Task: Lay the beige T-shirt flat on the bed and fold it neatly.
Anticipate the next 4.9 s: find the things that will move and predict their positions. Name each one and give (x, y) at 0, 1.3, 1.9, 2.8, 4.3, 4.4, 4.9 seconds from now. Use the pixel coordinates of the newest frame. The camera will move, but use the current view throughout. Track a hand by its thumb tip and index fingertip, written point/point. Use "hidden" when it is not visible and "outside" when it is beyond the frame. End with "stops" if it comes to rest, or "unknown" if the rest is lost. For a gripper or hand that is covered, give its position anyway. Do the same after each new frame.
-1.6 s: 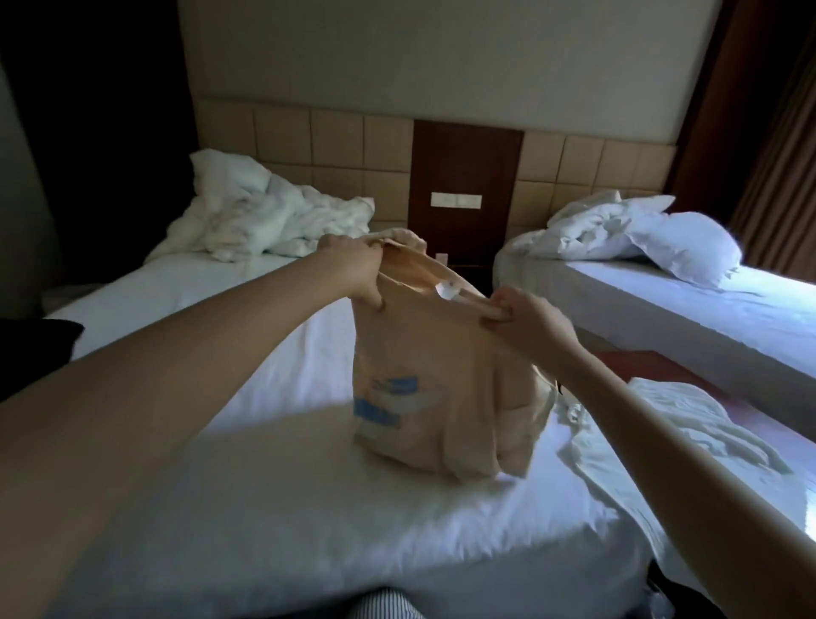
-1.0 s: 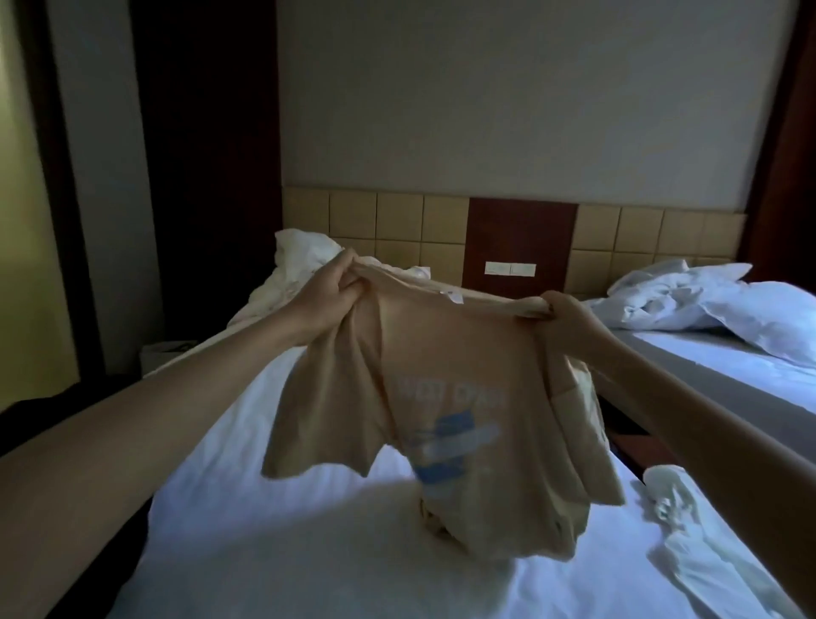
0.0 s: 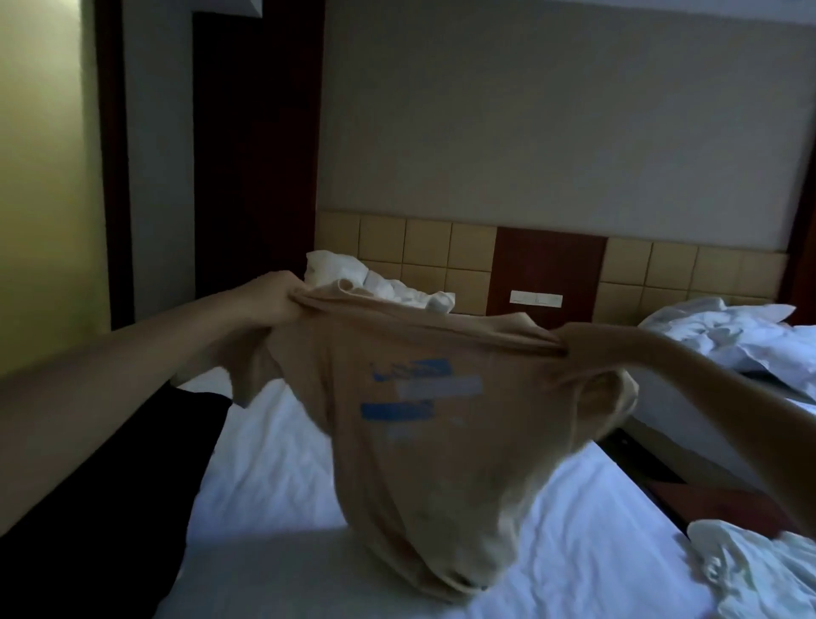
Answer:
beige printed T-shirt: (440, 428) (403, 470) (407, 467) (391, 462) (393, 588) (393, 571) (389, 534)
left hand: (318, 311)/(307, 325) (319, 361)/(315, 371) (325, 396)/(320, 388) (309, 534)/(321, 513) (267, 616)/outside (269, 577)/(270, 596) (284, 555)/(264, 580)
right hand: (533, 375)/(539, 369) (519, 394)/(530, 395) (494, 401)/(503, 391) (478, 525)/(463, 500) outside (523, 614)/outside (484, 552)/(481, 550)

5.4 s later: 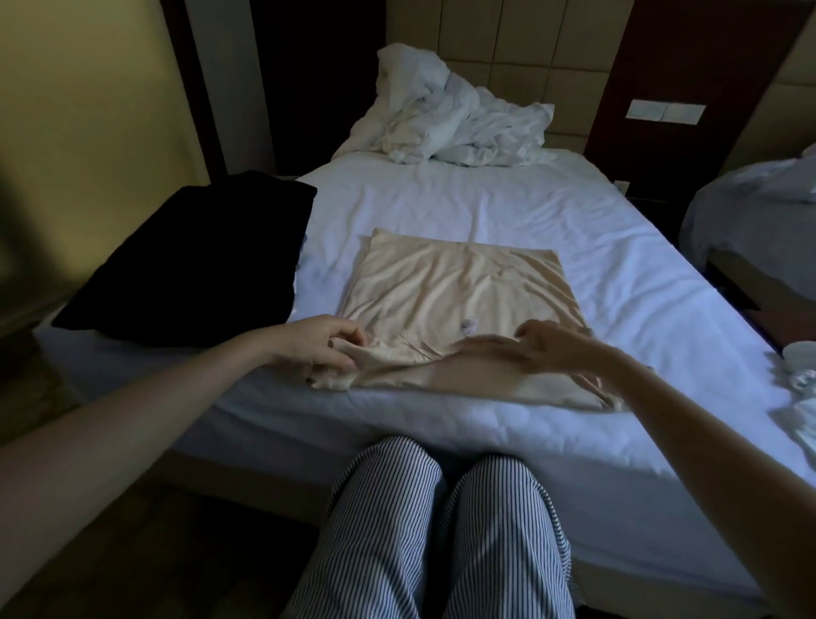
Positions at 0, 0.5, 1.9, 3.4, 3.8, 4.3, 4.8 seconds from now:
beige printed T-shirt: (459, 316) (461, 328) (468, 336) (479, 342) (489, 353) (506, 377) (476, 360)
left hand: (355, 368)/(364, 355) (329, 397)/(327, 394) (442, 422)/(454, 386) (668, 416)/(661, 401) (720, 397)/(719, 399) (508, 352)/(491, 334) (497, 429)/(516, 411)
right hand: (514, 367)/(517, 337) (376, 407)/(373, 389) (445, 458)/(427, 442) (666, 497)/(659, 505) (685, 502)/(676, 507) (591, 490)/(570, 465) (610, 538)/(571, 464)

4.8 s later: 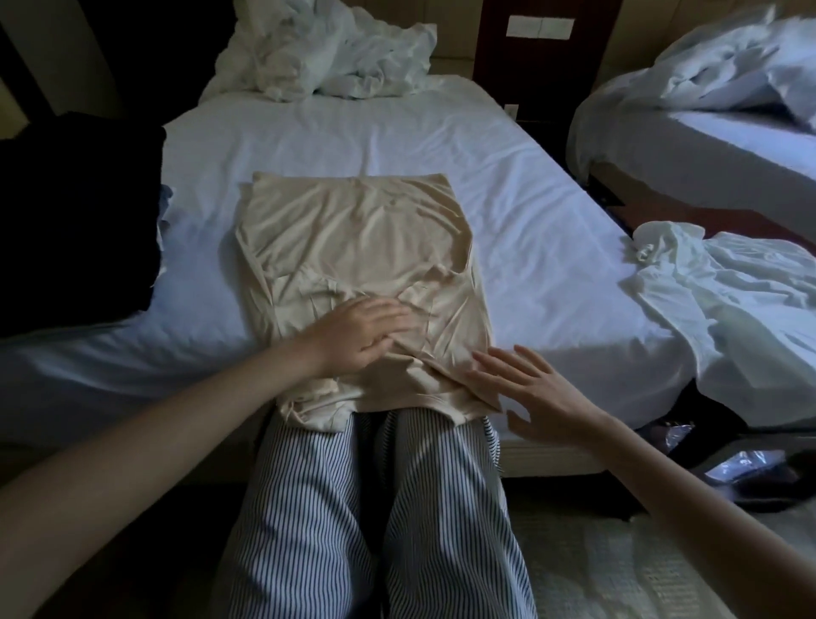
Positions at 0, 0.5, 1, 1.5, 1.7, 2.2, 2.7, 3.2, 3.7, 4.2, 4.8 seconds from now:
beige printed T-shirt: (367, 283) (361, 294) (349, 286) (357, 277) (363, 265) (359, 277) (364, 279) (357, 266) (357, 261) (355, 252) (366, 257)
left hand: (395, 342)/(414, 324) (300, 404)/(319, 382) (255, 287)/(269, 315) (223, 185)/(250, 192) (252, 167)/(265, 180) (280, 203)/(279, 207) (341, 220)/(339, 207) (341, 222)/(343, 211) (261, 252)/(257, 244) (254, 290)/(226, 281) (359, 235)/(339, 207)
right hand: (503, 411)/(466, 358) (473, 397)/(449, 369) (483, 310)/(488, 329) (476, 178)/(453, 190) (449, 163)/(433, 174) (423, 196)/(420, 197) (369, 217)/(371, 202) (351, 232)/(364, 218) (435, 236)/(440, 222) (434, 284)/(439, 265) (348, 279)/(344, 291)

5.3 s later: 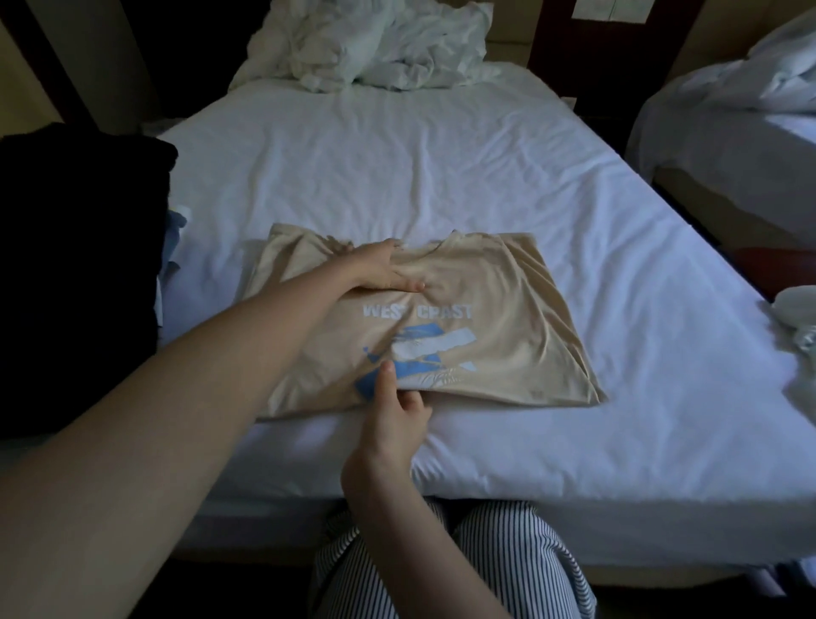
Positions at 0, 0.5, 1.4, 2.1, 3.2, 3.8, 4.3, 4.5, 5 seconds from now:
beige printed T-shirt: (425, 322) (416, 301) (408, 354) (406, 371) (413, 353) (394, 350) (414, 380) (400, 405) (385, 406)
left hand: (428, 288)/(397, 241) (364, 160)/(363, 173) (289, 379)/(284, 379) (352, 335)/(342, 294) (400, 301)/(396, 277) (395, 368)/(402, 378) (372, 340)/(363, 335) (329, 353)/(324, 353) (320, 359)/(318, 322)
right hand: (387, 363)/(378, 381) (564, 274)/(553, 287) (545, 376)/(535, 430) (484, 367)/(504, 322) (456, 307)/(458, 282) (398, 304)/(411, 278) (453, 308)/(466, 316) (451, 331)/(478, 304) (428, 343)/(449, 340)

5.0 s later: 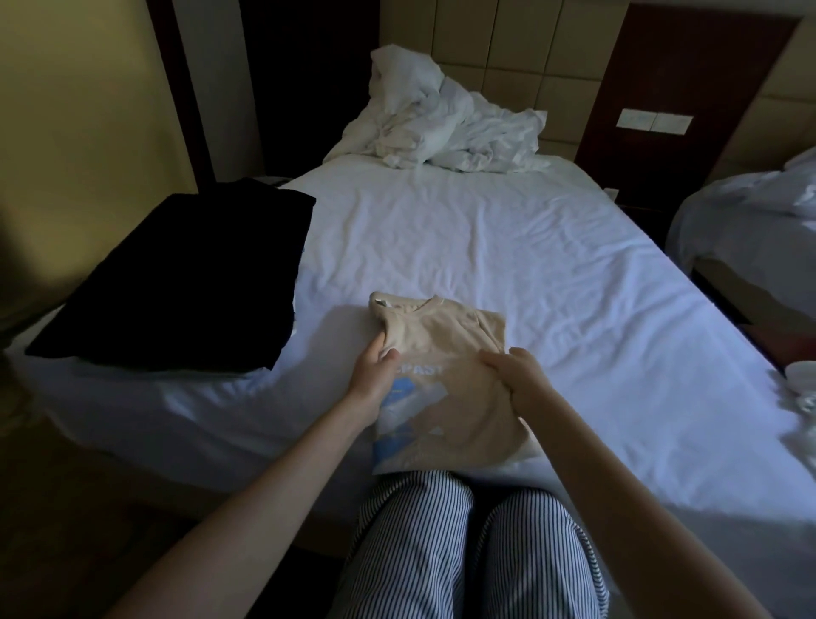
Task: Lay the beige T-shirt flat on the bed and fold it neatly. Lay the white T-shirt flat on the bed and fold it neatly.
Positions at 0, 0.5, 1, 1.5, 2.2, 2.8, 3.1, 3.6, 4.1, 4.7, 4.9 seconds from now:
beige printed T-shirt: (446, 385) (399, 334) (202, 212) (195, 252) (194, 255) (196, 264) (196, 244) (326, 255) stops
white T-shirt: (803, 387) (803, 387) (803, 387) (803, 387) (803, 387) (803, 387) (803, 387) (803, 387) (803, 387) outside outside
left hand: (398, 352)/(398, 327) (360, 275)/(363, 247) (157, 152)/(155, 140) (206, 245)/(212, 228) (263, 208)/(225, 210) (226, 214)/(219, 223) (255, 279)/(238, 260) (516, 337)/(504, 346) (696, 426)/(687, 419) (721, 402)/(705, 404) (701, 355)/(715, 385)
right hand: (479, 352)/(493, 357) (445, 293)/(465, 255) (255, 197)/(281, 180) (187, 293)/(229, 251) (154, 306)/(221, 261) (176, 312)/(222, 263) (281, 306)/(289, 279) (545, 337)/(540, 323) outside (803, 417)/(814, 451) (695, 376)/(686, 388)

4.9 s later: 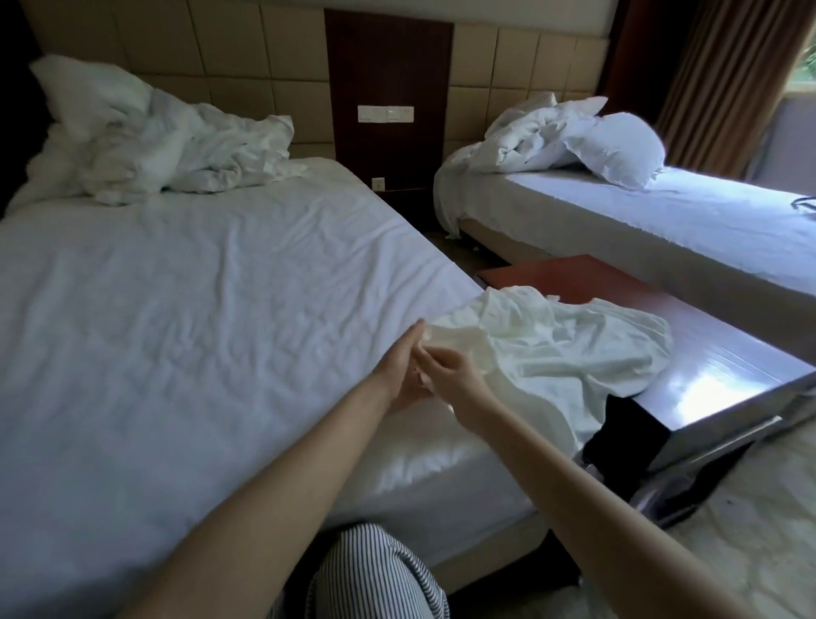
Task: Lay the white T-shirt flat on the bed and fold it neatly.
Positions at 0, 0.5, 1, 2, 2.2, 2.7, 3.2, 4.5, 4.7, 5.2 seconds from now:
white T-shirt: (548, 357) (429, 373) (421, 394) (409, 378) (411, 380) (381, 396) (368, 409) (233, 440) (189, 420) (231, 405)
left hand: (421, 324)/(440, 346) (267, 340)/(280, 343) (376, 335)/(366, 323) (481, 386)/(482, 392) (463, 396)/(473, 396) (469, 368)/(455, 366) (378, 272)/(389, 298) (31, 265)/(49, 265) (67, 236)/(35, 245) (153, 334)/(74, 309)
right hand: (414, 349)/(407, 365) (402, 375)/(420, 333) (339, 435)/(339, 446) (528, 363)/(556, 353) (542, 384)/(539, 395) (417, 446)/(422, 441) (456, 320)/(472, 259) (174, 275)/(148, 269) (102, 255)/(65, 149) (81, 211)/(96, 220)

